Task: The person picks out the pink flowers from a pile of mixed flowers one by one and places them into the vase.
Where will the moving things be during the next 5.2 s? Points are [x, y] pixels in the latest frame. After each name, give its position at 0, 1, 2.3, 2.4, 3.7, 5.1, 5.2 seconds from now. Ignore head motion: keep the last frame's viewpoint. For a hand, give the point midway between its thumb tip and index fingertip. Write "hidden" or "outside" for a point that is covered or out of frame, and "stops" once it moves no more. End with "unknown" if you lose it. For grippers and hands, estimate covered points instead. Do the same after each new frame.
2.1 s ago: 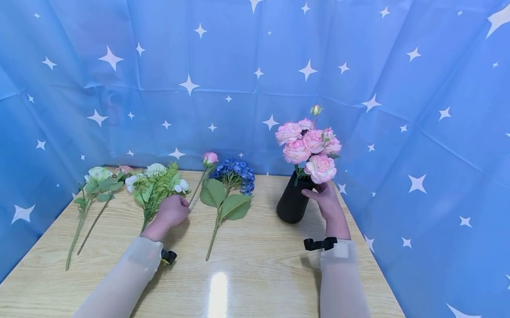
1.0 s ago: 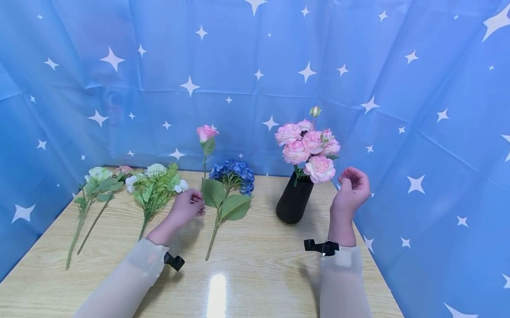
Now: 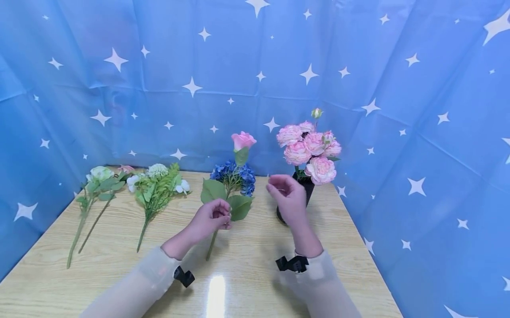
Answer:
pink rose with stem: [240, 158] [258, 174] [281, 166] [289, 165] [355, 154] [370, 161] [366, 160]
left hand: [236, 217] [246, 230] [247, 217] [252, 213] [293, 195] unknown
right hand: [275, 182] [254, 196] [275, 185] [280, 183] [335, 171] [346, 168] [345, 168]

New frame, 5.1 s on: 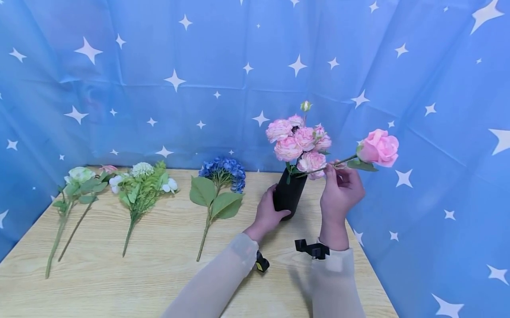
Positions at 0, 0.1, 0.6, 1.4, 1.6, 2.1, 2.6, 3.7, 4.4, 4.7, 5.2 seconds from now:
pink rose with stem: [360, 155] [357, 155] [350, 153] [340, 152] [340, 153] [334, 155] [330, 159] [334, 166] stops
right hand: [336, 163] [336, 163] [333, 165] [326, 165] [325, 164] [321, 166] [317, 171] [318, 177] [314, 176] [318, 174] [318, 178]

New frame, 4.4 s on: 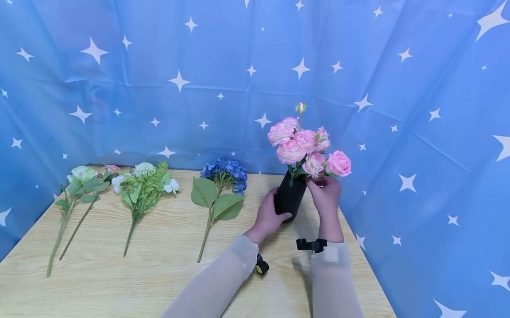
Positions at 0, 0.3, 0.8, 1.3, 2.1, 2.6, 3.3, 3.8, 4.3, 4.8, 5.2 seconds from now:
left hand: [290, 200] [290, 199] [290, 199] [290, 199] [290, 199] [290, 199] [286, 200] [281, 202] [273, 197] [251, 193] [232, 192]
right hand: [316, 178] [320, 177] [320, 181] [311, 180] [300, 180] stops

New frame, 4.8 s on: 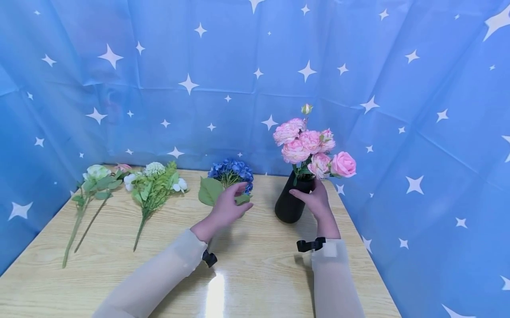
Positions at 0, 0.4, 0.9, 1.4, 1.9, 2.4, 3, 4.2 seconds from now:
left hand: [256, 193] [238, 191] [202, 191] [174, 190] [147, 187] [131, 194] [111, 208] [92, 224]

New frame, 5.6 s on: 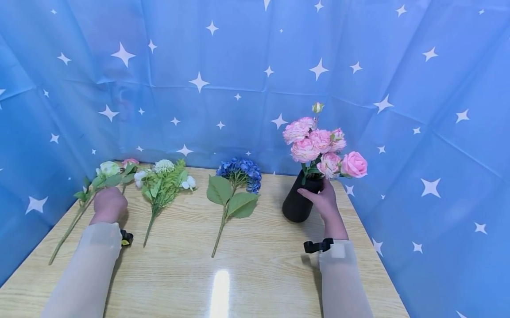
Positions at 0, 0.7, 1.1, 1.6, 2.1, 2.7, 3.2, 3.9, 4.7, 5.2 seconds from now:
pink rose with stem: [126, 178] [126, 169] [124, 156] [128, 144] [149, 140] [196, 138] [233, 142] [273, 151] [287, 160] [287, 161]
left hand: [122, 203] [130, 202] [134, 184] [142, 175] [161, 175] [202, 176] [233, 179] [268, 191] [276, 202] [276, 203]
right hand: [315, 180] [315, 178] [315, 179] [316, 179] [331, 178] [373, 177] [360, 171] [340, 173] [282, 184] [280, 184]

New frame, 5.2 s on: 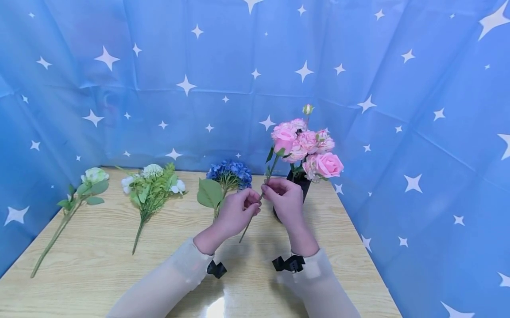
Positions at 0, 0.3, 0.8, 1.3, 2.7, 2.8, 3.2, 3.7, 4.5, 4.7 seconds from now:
pink rose with stem: [275, 162] [273, 162] [276, 162] [317, 156] [389, 170] [386, 169] [369, 163] [347, 160] [336, 160] [336, 160]
left hand: [266, 204] [267, 204] [269, 205] [277, 210] [296, 192] [296, 193] [296, 195] stops
right hand: [269, 184] [269, 185] [273, 183] [307, 173] [362, 166] [360, 165] [348, 167] [333, 166] [323, 168] [323, 169]

